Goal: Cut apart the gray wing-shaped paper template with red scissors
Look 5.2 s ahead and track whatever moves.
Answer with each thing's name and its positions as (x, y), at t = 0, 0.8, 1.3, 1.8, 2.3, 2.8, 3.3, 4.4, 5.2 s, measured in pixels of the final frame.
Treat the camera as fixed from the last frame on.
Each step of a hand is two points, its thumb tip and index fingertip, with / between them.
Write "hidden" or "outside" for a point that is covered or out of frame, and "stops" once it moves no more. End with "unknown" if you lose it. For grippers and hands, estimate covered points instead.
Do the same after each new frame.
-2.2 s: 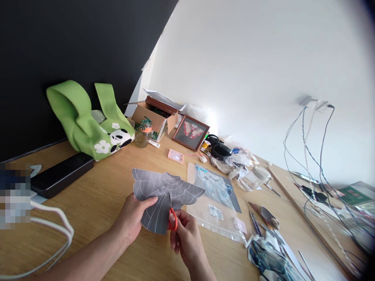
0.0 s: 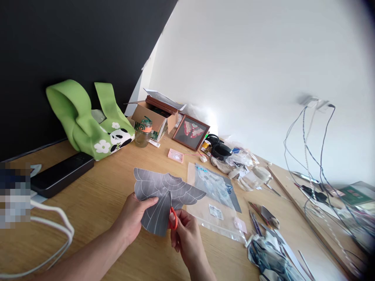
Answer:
left hand: (163, 196)/(161, 191) (162, 194)/(160, 191) (154, 183)/(158, 188) (131, 166)/(158, 177) (145, 181)/(161, 181) (156, 185)/(164, 189) (156, 185)/(166, 192) (155, 188)/(164, 191) (156, 189)/(165, 191)

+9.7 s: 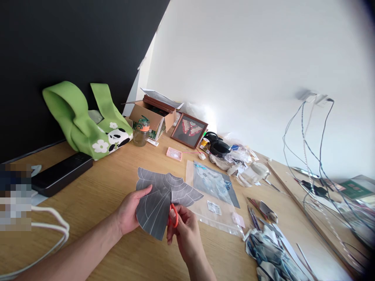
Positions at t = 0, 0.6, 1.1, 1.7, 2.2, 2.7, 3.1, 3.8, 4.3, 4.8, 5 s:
gray wing-shaped paper template: (163, 198) (164, 199) (164, 199) (164, 200) (164, 200) (157, 186) (145, 177) (145, 174) (148, 176) (149, 176) (154, 177)
red-handled scissors: (173, 208) (173, 208) (173, 208) (173, 208) (174, 208) (168, 211) (168, 215) (158, 222) (160, 218) stops
left hand: (155, 188)/(165, 191) (155, 189)/(165, 192) (155, 189)/(165, 193) (156, 189)/(166, 194) (155, 188)/(166, 193) (147, 179)/(155, 180) (138, 173)/(148, 171) (147, 181)/(146, 169) (151, 183)/(150, 173) (155, 188)/(153, 181) (157, 194)/(154, 184)
right hand: (171, 208)/(170, 221) (171, 208)/(170, 220) (171, 208)/(170, 220) (172, 208)/(170, 219) (171, 208)/(170, 219) (168, 210)/(164, 219) (167, 214)/(163, 222) (155, 223)/(158, 231) (157, 218)/(159, 227) stops

